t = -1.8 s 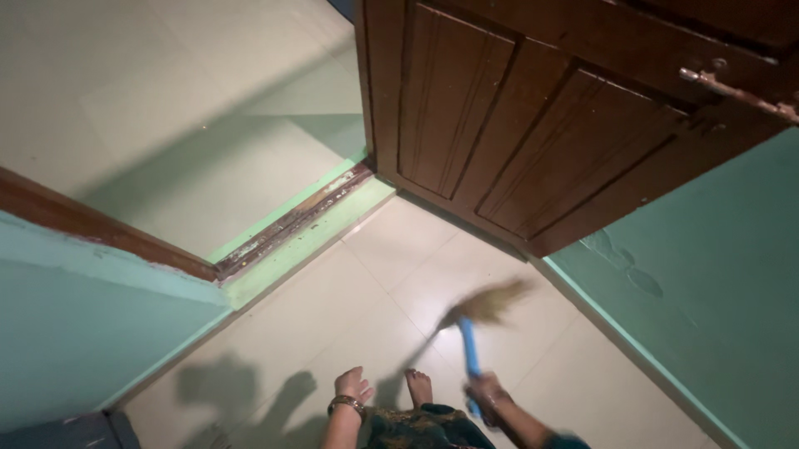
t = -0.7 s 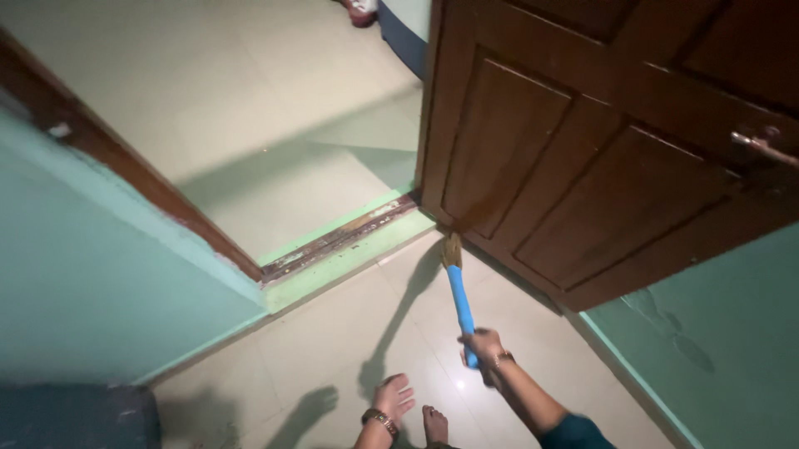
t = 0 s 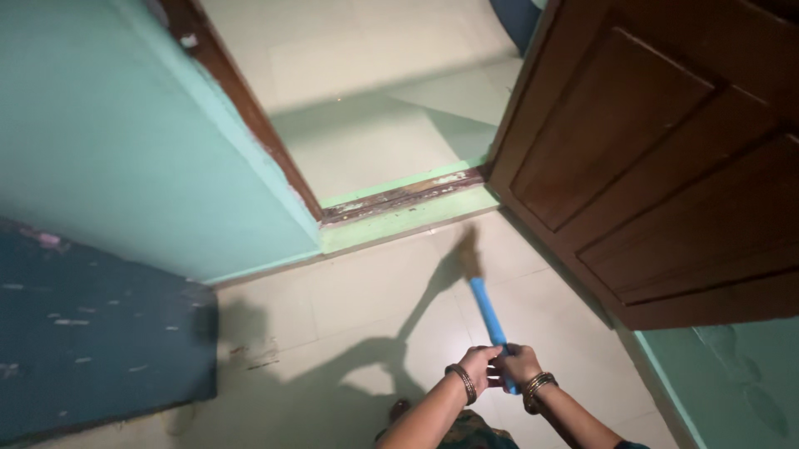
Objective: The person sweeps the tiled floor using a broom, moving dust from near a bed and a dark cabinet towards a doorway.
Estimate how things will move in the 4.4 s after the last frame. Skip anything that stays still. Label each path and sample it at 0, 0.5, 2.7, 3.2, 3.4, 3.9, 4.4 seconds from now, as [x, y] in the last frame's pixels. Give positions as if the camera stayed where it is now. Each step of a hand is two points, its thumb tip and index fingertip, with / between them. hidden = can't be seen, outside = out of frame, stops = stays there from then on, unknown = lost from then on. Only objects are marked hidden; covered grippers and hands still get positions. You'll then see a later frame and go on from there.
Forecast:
grass broom with blue handle: [481, 294] [331, 358] [466, 245] [371, 267] [352, 290] [438, 268] [328, 347]
left hand: [498, 347]/[502, 353] [382, 403]/[379, 404] [456, 310]/[456, 284] [377, 367]/[363, 334] [376, 352]/[366, 331] [439, 340]/[442, 338] [382, 386]/[390, 384]
right hand: [496, 360]/[495, 354] [424, 418]/[419, 399] [542, 386]/[541, 381] [531, 387]/[526, 381] [514, 392]/[510, 386] [435, 338]/[431, 355] [384, 389]/[385, 396]

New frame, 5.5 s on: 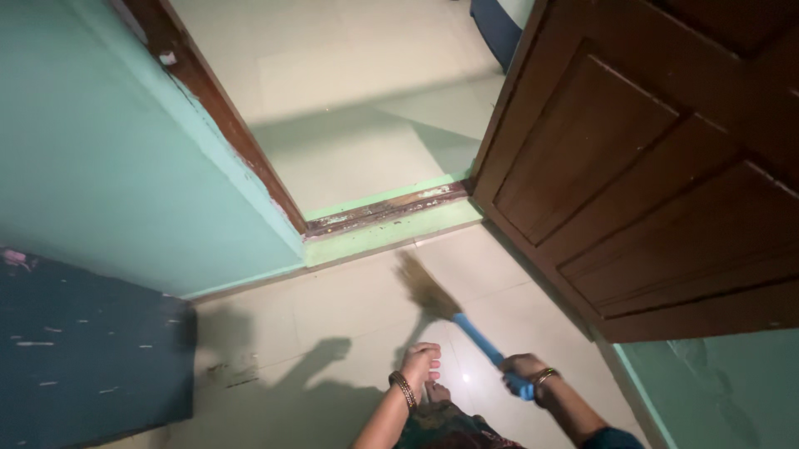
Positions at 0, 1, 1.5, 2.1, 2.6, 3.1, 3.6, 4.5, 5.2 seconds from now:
grass broom with blue handle: [463, 323] [520, 311] [494, 319] [349, 418] [330, 414] [301, 423] [276, 380] outside outside
left hand: [438, 353]/[441, 350] [440, 359]/[444, 354] [432, 387]/[435, 382] [384, 440]/[386, 436] [370, 434]/[371, 429] [357, 405]/[356, 408] [322, 389]/[325, 382] outside outside
right hand: [500, 365]/[499, 367] [549, 381]/[549, 373] [507, 382]/[508, 379] [460, 428]/[441, 405] [414, 414]/[403, 402] [362, 406]/[359, 397] [339, 384]/[338, 374] outside/[335, 446] outside/[299, 448]

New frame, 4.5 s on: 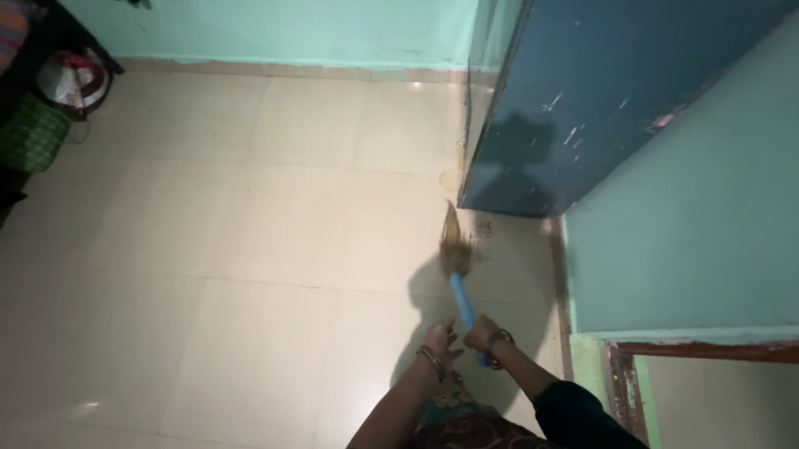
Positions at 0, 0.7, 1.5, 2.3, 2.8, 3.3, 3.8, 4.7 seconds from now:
grass broom with blue handle: [457, 284] [467, 250] [571, 270] [465, 229] [422, 260] [459, 235] [415, 198] [433, 131]
left hand: [448, 318]/[452, 319] [401, 273]/[403, 269] [485, 277]/[481, 277] [458, 265]/[455, 265] [463, 268]/[468, 268] [453, 264]/[452, 267] [439, 244]/[440, 242] [432, 188]/[432, 197]
right hand: [467, 340]/[473, 334] [479, 310]/[483, 304] [594, 321]/[598, 322] [513, 280]/[509, 274] [484, 291]/[480, 288] [477, 275]/[480, 272] [471, 245]/[470, 240] [469, 178]/[471, 170]

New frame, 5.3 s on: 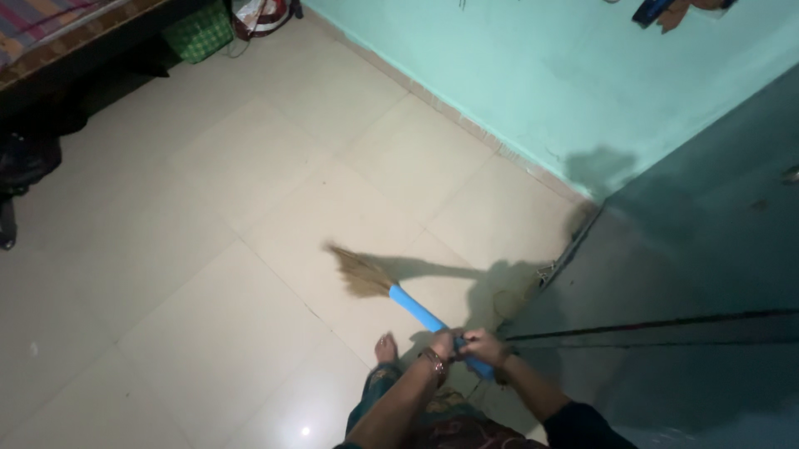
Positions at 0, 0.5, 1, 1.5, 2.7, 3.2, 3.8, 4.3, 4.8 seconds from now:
grass broom with blue handle: [403, 298] [518, 281] [409, 229] [503, 254] [455, 219] [547, 211] [425, 173] [445, 153] [415, 124]
left hand: [460, 325]/[465, 328] [446, 291]/[451, 293] [447, 258]/[447, 268] [444, 245]/[444, 252] [471, 236]/[469, 242] [487, 217]/[485, 224] [447, 194]/[446, 204] [429, 183]/[432, 190] [430, 165]/[433, 172]
right hand: [462, 356]/[459, 350] [501, 323]/[505, 324] [452, 298]/[451, 282] [489, 290]/[497, 288] [475, 268]/[475, 265] [533, 255]/[534, 256] [465, 209]/[467, 208] [462, 192]/[468, 190] [465, 158]/[460, 151]

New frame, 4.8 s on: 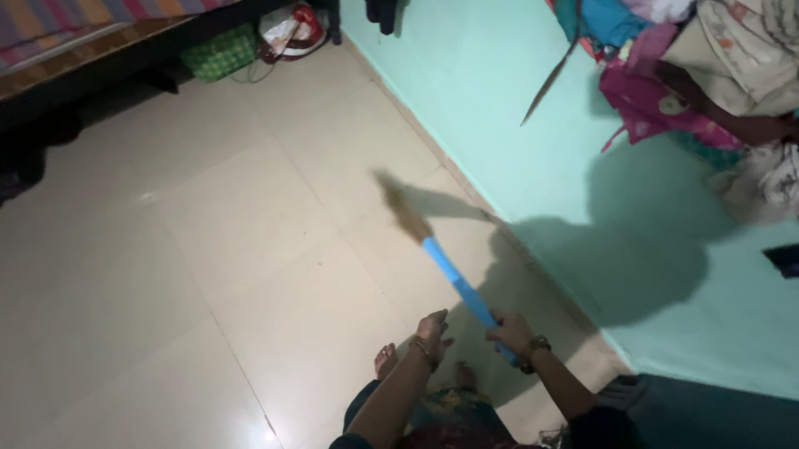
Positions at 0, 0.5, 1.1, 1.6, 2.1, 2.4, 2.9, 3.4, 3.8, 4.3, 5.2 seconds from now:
grass broom with blue handle: [438, 256] [433, 301] [460, 279] [400, 248] [447, 289] [352, 294] [408, 269] [316, 288] [383, 289] [302, 268] [323, 251]
left hand: [442, 310]/[444, 309] [463, 305]/[461, 305] [486, 307]/[486, 310] [458, 280]/[452, 281] [462, 310]/[461, 315] [375, 314]/[377, 317] [411, 299]/[416, 301] [351, 328]/[352, 327] [390, 324]/[393, 323] [330, 319]/[333, 317] [357, 296]/[358, 293]
right hand: [488, 335]/[485, 312] [480, 334]/[478, 314] [494, 324]/[494, 320] [467, 303]/[464, 301] [553, 289]/[546, 280] [541, 287]/[533, 278] [475, 282]/[469, 272] [424, 262]/[417, 252] [414, 245]/[407, 237] [394, 217]/[384, 202] [426, 185]/[420, 159]

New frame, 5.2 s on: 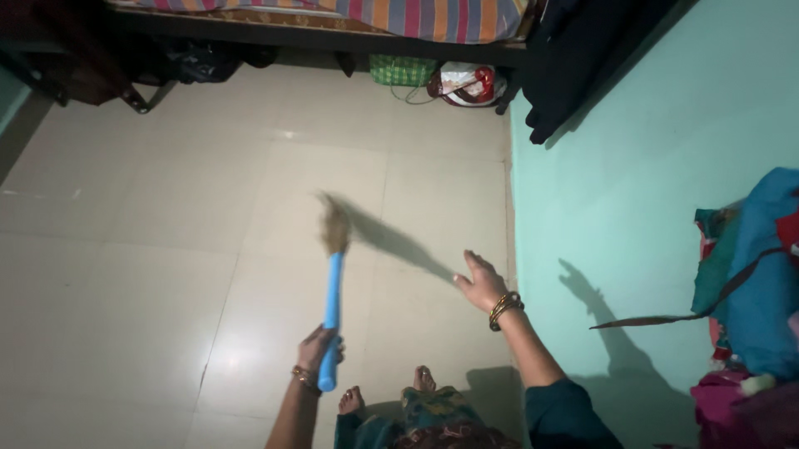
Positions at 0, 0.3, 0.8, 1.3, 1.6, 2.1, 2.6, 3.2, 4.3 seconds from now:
grass broom with blue handle: [335, 272] [435, 288] [341, 273] [450, 254] [508, 270] [394, 275] [492, 262] [421, 227] [486, 176]
left hand: [334, 330]/[338, 328] [415, 329]/[417, 332] [359, 309]/[361, 313] [447, 291]/[442, 283] [419, 256]/[401, 245] [379, 248]/[354, 233] [369, 207]/[348, 194] [375, 233]/[358, 220] [407, 198]/[390, 188]
right hand: [455, 278]/[467, 251] [462, 270]/[474, 245] [437, 281]/[446, 269] [476, 311]/[476, 308] [519, 331]/[523, 327] [441, 341]/[440, 329] [496, 318]/[505, 312] [477, 302]/[478, 292] [494, 218]/[497, 214]

